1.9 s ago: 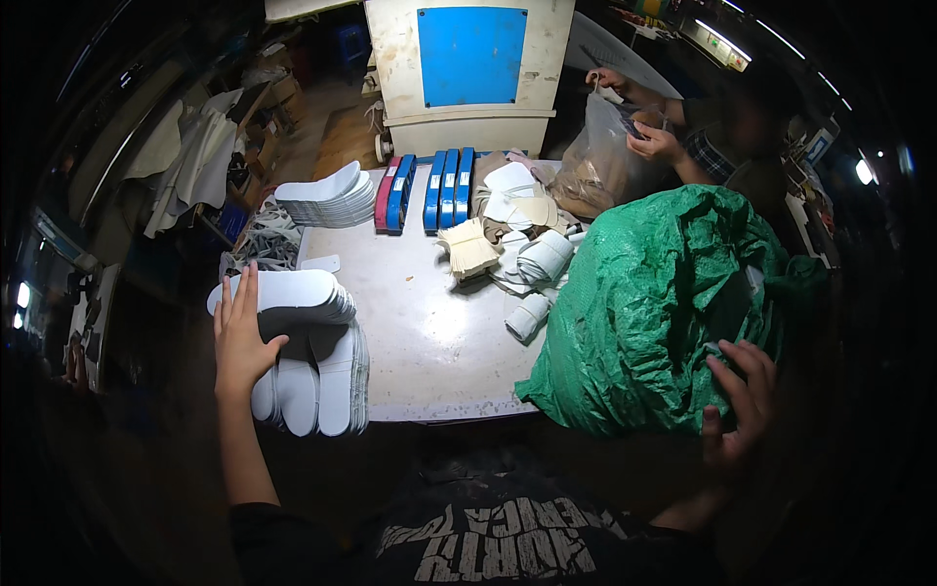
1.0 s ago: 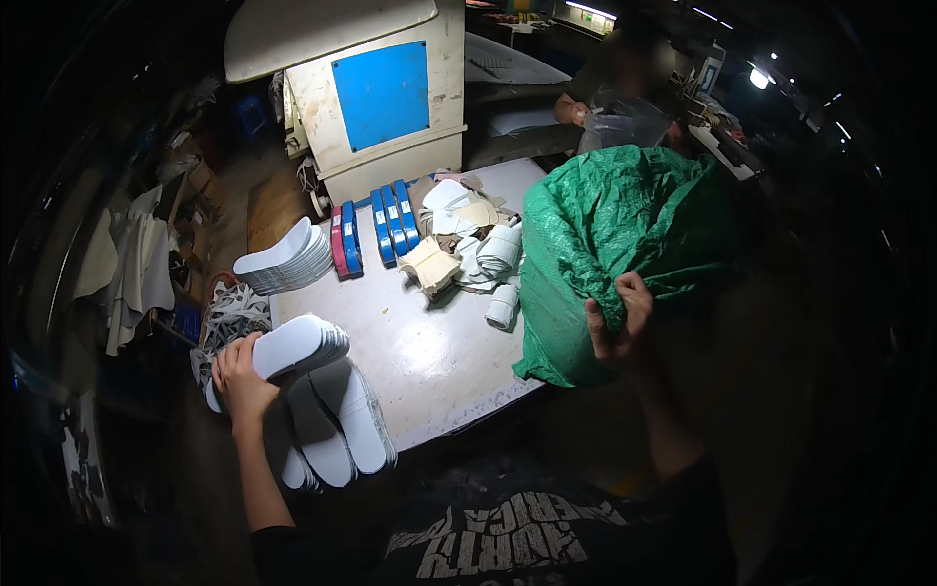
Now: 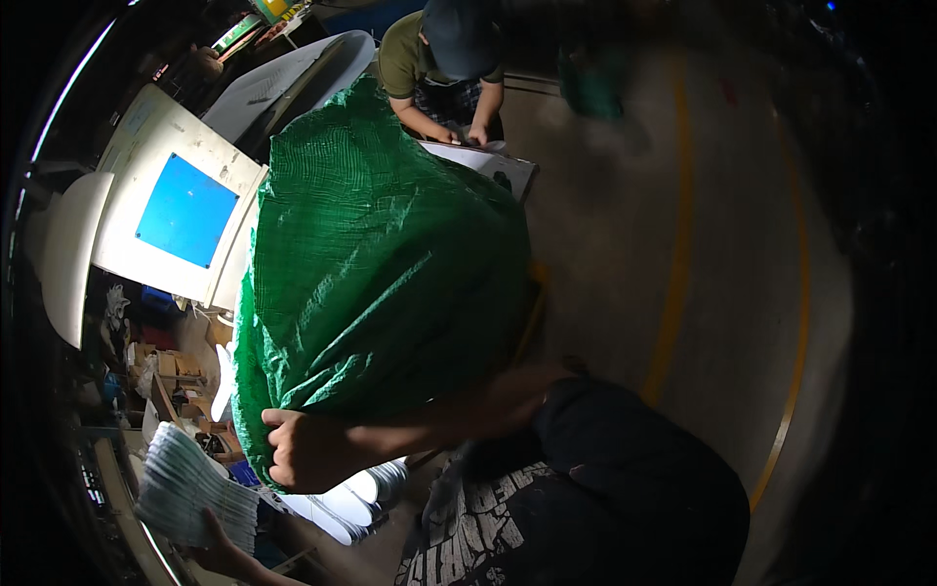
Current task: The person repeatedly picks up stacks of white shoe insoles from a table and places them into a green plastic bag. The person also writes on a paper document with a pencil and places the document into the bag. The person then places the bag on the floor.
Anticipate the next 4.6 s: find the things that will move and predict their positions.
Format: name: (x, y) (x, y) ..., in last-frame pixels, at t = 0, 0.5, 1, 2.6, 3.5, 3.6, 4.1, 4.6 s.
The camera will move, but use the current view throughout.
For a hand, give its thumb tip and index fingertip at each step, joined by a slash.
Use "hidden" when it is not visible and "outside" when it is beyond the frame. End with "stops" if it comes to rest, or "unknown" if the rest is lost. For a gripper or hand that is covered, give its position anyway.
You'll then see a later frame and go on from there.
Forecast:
green woven plastic bag: (378, 278) (428, 238) (407, 225) (346, 342) (413, 243) (410, 244) (326, 226) (346, 214)
stack of white insoles: (198, 491) (231, 542) (360, 453) (259, 176) (269, 324) (269, 322) (243, 337) (228, 338)
left hand: (198, 509)/(174, 522) (234, 567)/(182, 576) (385, 487)/(404, 484) (238, 357)/(233, 340) (234, 374)/(225, 306) (215, 363)/(223, 311) (249, 376)/(235, 348) (285, 436)/(283, 409)
right hand: (299, 485)/(306, 469) (352, 513)/(298, 454) (533, 496)/(407, 348) (415, 135)/(296, 51) (198, 208)/(251, 183) (182, 201)/(245, 184) (233, 349)/(240, 272) (307, 438)/(245, 397)

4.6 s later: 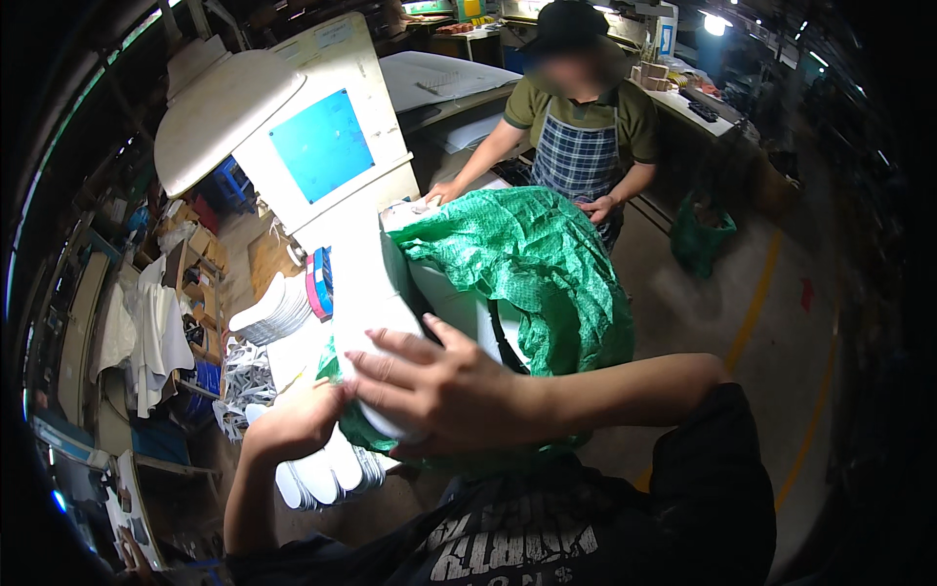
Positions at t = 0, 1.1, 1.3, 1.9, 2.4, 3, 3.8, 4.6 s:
green woven plastic bag: (527, 286) (475, 267) (454, 282) (446, 305) (465, 310) (458, 343) (447, 341) (434, 346)
stack of white insoles: (384, 322) (375, 304) (378, 313) (365, 341) stops
stack of white insoles: hidden hidden hidden (273, 442) (275, 450) (161, 310) (474, 293) (482, 286)
left hand: (344, 410)/(352, 386) (294, 232)/(321, 172) (307, 259)/(336, 180) (303, 456)/(263, 461) (286, 471)/(262, 468) (147, 461)/(99, 422) (325, 170)/(377, 113) (394, 391)/(339, 282)
right hand: (394, 433)/(360, 373) (424, 402)/(374, 373) (424, 404)/(376, 355) (531, 388)/(536, 372) (570, 329)/(608, 335) (561, 275)/(534, 210) (506, 242)/(473, 260) (561, 257)/(531, 256)

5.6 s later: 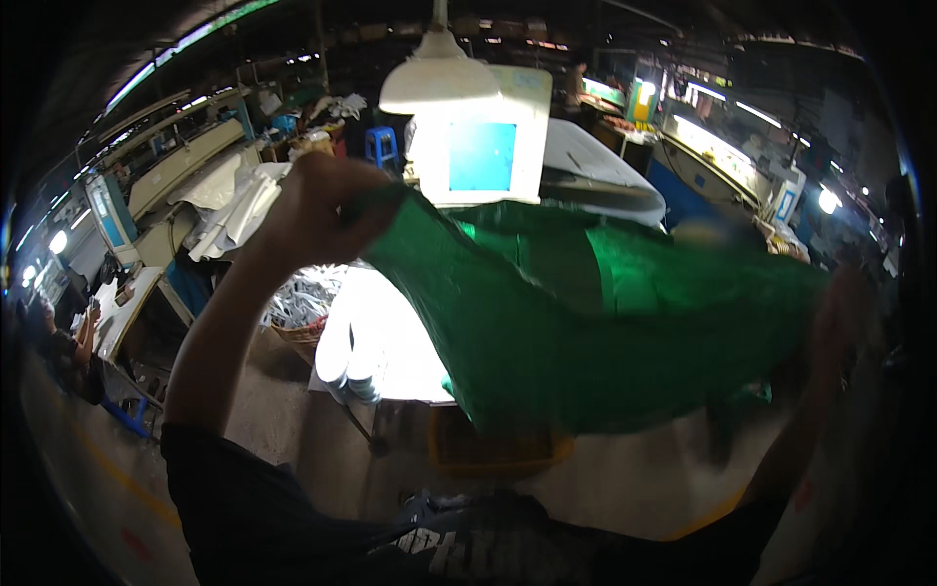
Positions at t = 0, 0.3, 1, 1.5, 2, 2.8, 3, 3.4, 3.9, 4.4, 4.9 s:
green woven plastic bag: (586, 322) (550, 454) (328, 485) (344, 466) (330, 459) (340, 460) (337, 460) (333, 464) (308, 403) (308, 403) (328, 454)
stack of white insoles: (366, 352) (366, 352) (366, 352) (366, 352) (366, 352) (383, 338) (381, 370) (356, 464) (292, 424) (344, 453) (350, 469)
left hand: (394, 212)/(376, 205) (317, 347)/(283, 351) (249, 428)/(234, 429) (292, 470)/(284, 465) (292, 489)/(286, 489) (323, 488)/(324, 488) (318, 482)/(320, 480) (346, 484)/(358, 491) (269, 431)/(305, 430) (364, 513)/(380, 485) (354, 531)/(334, 503)
right hand: (828, 290)/(832, 279) (799, 397)/(809, 391) (507, 545)/(530, 558) (429, 503)/(437, 504) (384, 477)/(392, 477) (377, 346)/(409, 338) (407, 379)/(420, 372) (397, 502)/(410, 494) (365, 475)/(362, 496) (386, 483)/(379, 495) (384, 480)/(389, 481)

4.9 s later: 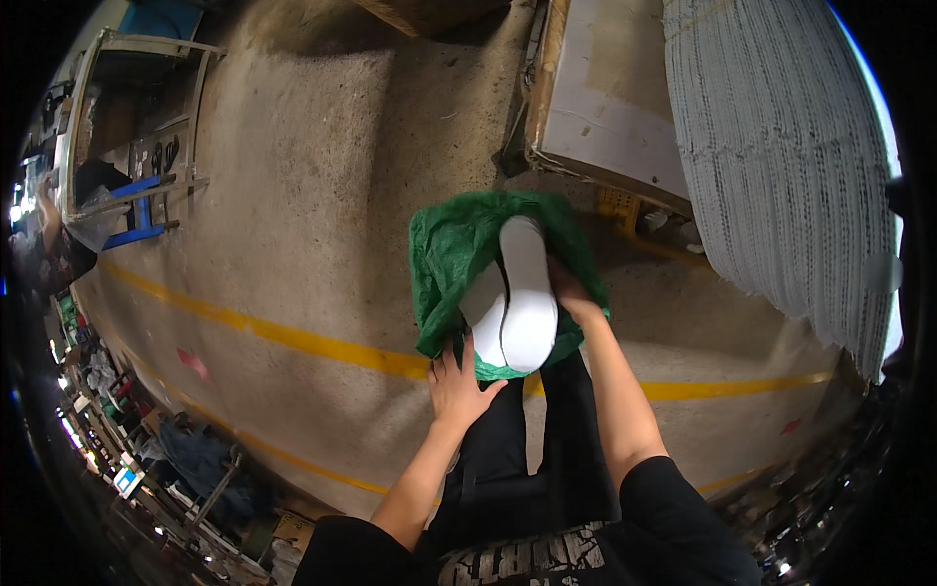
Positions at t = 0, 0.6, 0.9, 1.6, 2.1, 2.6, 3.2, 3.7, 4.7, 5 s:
green woven plastic bag: (490, 278) (499, 284) (527, 308) (612, 346) (518, 326) (589, 304) (602, 343) (618, 330) (571, 289) (629, 307)
stack of white insoles: (783, 176) (783, 176) (783, 176) (783, 176) (847, 152) (587, 498) (635, 335) (671, 353) (675, 333) (691, 344)
left hand: (503, 383)/(469, 332) (472, 376)/(474, 346) (454, 429)/(458, 427) (784, 255)/(581, 101) (831, 307)/(725, 142) (332, 524)/(418, 400) (513, 278)/(516, 246) (557, 296)/(575, 271) (568, 304)/(588, 291) (566, 283)/(568, 253)
right hand: (554, 267)/(551, 258) (553, 296)/(561, 276) (590, 249)/(603, 218) (578, 375)/(582, 375) (585, 376)/(588, 370) (590, 388)/(591, 373) (611, 403)/(611, 394) (621, 352)/(630, 326) (612, 273)/(614, 258) (637, 317)/(639, 303)

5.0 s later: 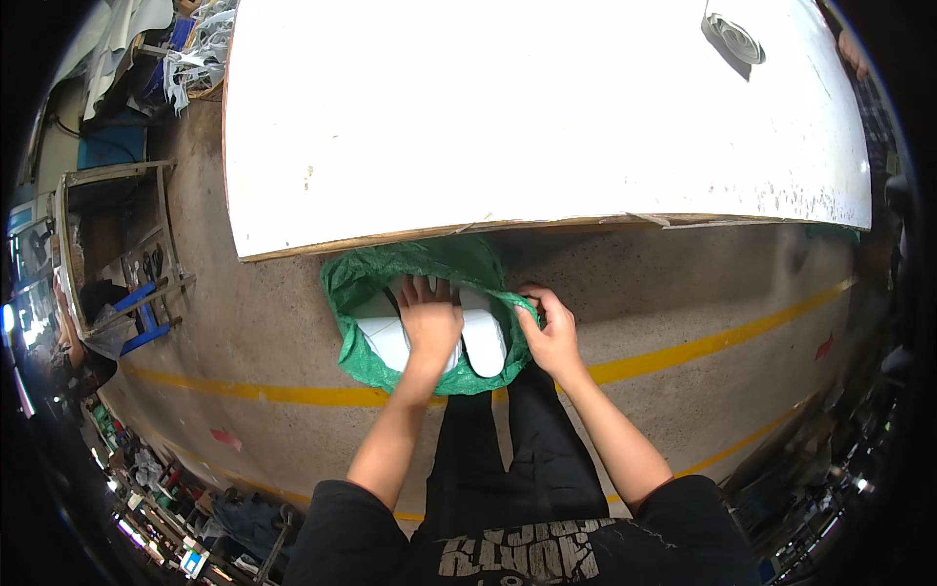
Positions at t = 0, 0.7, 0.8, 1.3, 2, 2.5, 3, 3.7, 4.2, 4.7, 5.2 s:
green woven plastic bag: (427, 315) (410, 320) (408, 335) (432, 336) (422, 324) (430, 351) stops
left hand: (452, 295)/(444, 269) (331, 354)/(306, 345) (338, 350)/(312, 342) (301, 320)/(324, 316) (367, 369)/(351, 344) (286, 461)/(296, 459) (239, 366)/(251, 358) (192, 146)/(204, 141) unknown
right hand: (519, 310)/(523, 295) (496, 316)/(504, 334) (509, 318)/(514, 337) (557, 325)/(561, 357) (514, 375)/(532, 345) (397, 409)/(420, 374) (252, 270)/(279, 259) outside outside outside outside

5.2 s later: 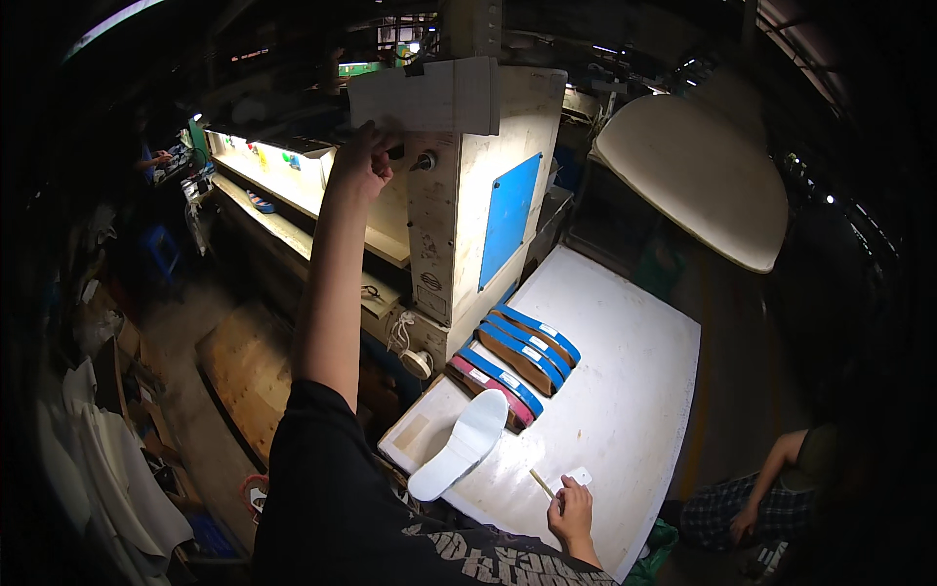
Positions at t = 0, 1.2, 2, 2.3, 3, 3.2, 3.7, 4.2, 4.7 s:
long paper document: (422, 97) (530, 461) (550, 495) (550, 495) (559, 472) stops
yellow pencil: (543, 485) hidden (564, 510) (574, 523) (577, 512) (559, 503) (560, 504) (599, 503) (593, 502)
small white tag card: (574, 478) hidden (631, 468) stops
left hand: (372, 123)/(380, 131) (521, 466)/(521, 455) (525, 523)/(526, 522) (515, 516)/(508, 526) (495, 498)/(494, 498) stops
right hand: (554, 502)/(560, 495) (601, 486)/(601, 481) (552, 514)/(548, 532) (556, 513)/(556, 536) (559, 481)/(555, 484) (549, 481)/(535, 494) (556, 484)/(539, 495) (601, 483)/(582, 493) (589, 482)/(574, 491)

